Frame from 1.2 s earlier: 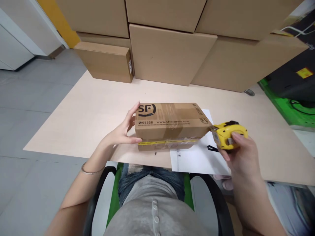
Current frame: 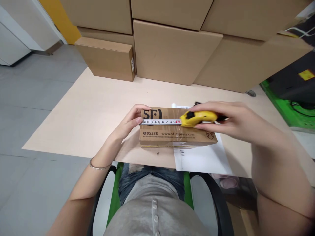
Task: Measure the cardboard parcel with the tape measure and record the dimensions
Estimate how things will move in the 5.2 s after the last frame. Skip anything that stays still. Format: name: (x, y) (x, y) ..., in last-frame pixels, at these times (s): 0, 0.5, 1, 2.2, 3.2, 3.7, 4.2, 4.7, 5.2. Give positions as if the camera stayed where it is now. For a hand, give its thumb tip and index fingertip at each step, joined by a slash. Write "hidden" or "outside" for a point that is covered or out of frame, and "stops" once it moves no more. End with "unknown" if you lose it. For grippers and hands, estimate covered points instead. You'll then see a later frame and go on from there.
yellow tape measure: (199, 118) (235, 121) (233, 119) (234, 99) (172, 95) (186, 100) (206, 101) (173, 101) (201, 92)
left hand: (143, 120)/(148, 111) (142, 120)/(147, 110) (142, 120)/(147, 110) (146, 169)/(143, 105) unknown
right hand: (196, 126)/(187, 113) (232, 127)/(227, 115) (229, 128)/(223, 109) (233, 96)/(223, 96) (161, 102)/(166, 86) (178, 109)/(181, 94) (197, 111)/(199, 96) (165, 110)/(168, 97) (209, 82)/(184, 89)

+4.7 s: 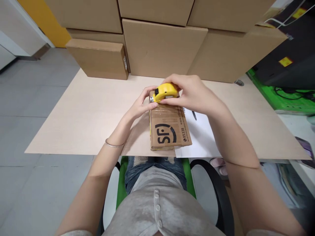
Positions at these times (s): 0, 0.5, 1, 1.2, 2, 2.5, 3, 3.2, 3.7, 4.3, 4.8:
SF cardboard parcel with yellow tape: (169, 121) (170, 118) (165, 120) (165, 123) (162, 125) stops
yellow tape measure: (166, 92) (191, 84) (201, 91) (195, 107) (167, 119) stops
black pen: (194, 115) (194, 115) (194, 115) (194, 115) (194, 115) (194, 115) (193, 105) (194, 98) (206, 106) (204, 103) (203, 103)
left hand: (157, 105)/(159, 89) (160, 160)/(153, 110) unknown
right hand: (160, 102)/(161, 90) (197, 73)/(176, 82) (199, 82)/(202, 88) (192, 99)/(197, 106) (194, 100)/(186, 100) (181, 122)/(176, 114) (191, 112)/(200, 118) (191, 106)/(194, 114) (184, 112)/(192, 112) stops

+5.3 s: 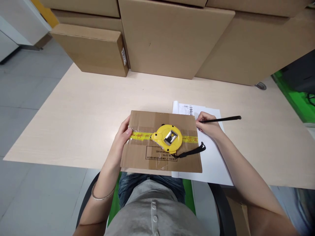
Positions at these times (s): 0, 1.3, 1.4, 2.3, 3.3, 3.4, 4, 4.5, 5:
black pen: (219, 120) (220, 120) (220, 120) (220, 119) (219, 115) (220, 116) (190, 114) (186, 108) (186, 115)
left hand: (131, 126)/(135, 115) (130, 127)/(134, 115) (130, 127)/(134, 115) (130, 126)/(134, 115) (130, 126)/(134, 115) (130, 126)/(134, 115) (132, 127)/(131, 109) (132, 129)/(137, 111) (134, 128)/(140, 112)
right hand: (192, 123)/(199, 124) (191, 123)/(199, 125) (191, 123)/(199, 124) (191, 122)/(200, 124) (192, 122)/(200, 123) (192, 122)/(200, 123) (191, 123)/(202, 131) (192, 112)/(195, 113) (185, 117)/(182, 113)

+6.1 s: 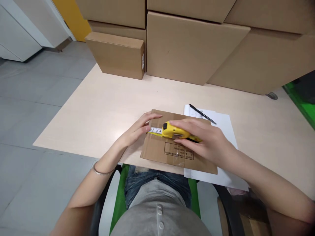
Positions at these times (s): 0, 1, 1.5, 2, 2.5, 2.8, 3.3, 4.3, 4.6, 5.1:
SF cardboard parcel with yellow tape: (177, 142) (179, 139) (179, 142) (178, 139) (180, 144) (190, 128) (189, 134) (192, 130) stops
yellow tape measure: (177, 130) (172, 128) (169, 127) (196, 134) (229, 142) (257, 149) (213, 115) (252, 128) (261, 131) (262, 133)
left hand: (151, 127)/(161, 117) (150, 126)/(159, 117) (145, 133)/(158, 118) (140, 112)/(151, 113) (131, 113)/(156, 111) (135, 119)/(160, 112) (153, 125)/(163, 105) (156, 115)/(162, 110) stops

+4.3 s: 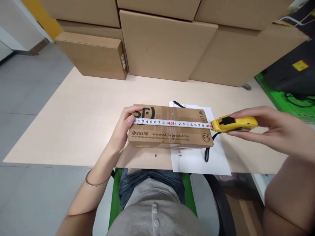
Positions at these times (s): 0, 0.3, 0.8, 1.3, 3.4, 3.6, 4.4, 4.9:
SF cardboard parcel with yellow tape: (171, 127) (171, 126) (171, 127) (171, 128) (168, 131) (169, 132) (169, 132) (169, 130)
yellow tape measure: (222, 119) (231, 121) (233, 122) (234, 123) hidden hidden (170, 95) (206, 99)
left hand: (133, 116)/(142, 110) (133, 115)/(140, 109) (133, 116)/(141, 109) (133, 116)/(142, 109) (166, 169)/(168, 141) (151, 177)/(160, 137) (152, 95)/(157, 94) (154, 100)/(160, 94)

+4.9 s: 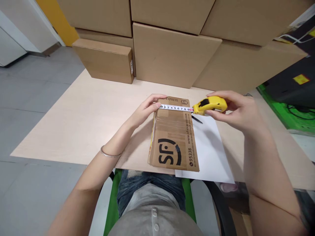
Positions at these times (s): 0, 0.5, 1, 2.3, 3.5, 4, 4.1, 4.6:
SF cardboard parcel with yellow tape: (173, 133) (174, 133) (174, 133) (167, 135) (164, 135) stops
yellow tape measure: (211, 106) (209, 106) (183, 102) (209, 118) (170, 135) stops
black pen: (197, 119) (197, 119) (197, 119) (197, 119) (197, 119) (205, 110) (231, 118) (218, 125)
right hand: (204, 113)/(205, 99) (203, 113)/(202, 100) (177, 109)/(176, 96) (209, 111)/(208, 116) (193, 109)/(190, 106) (199, 116)/(201, 118) (200, 116)/(203, 121) (189, 131)/(195, 131)

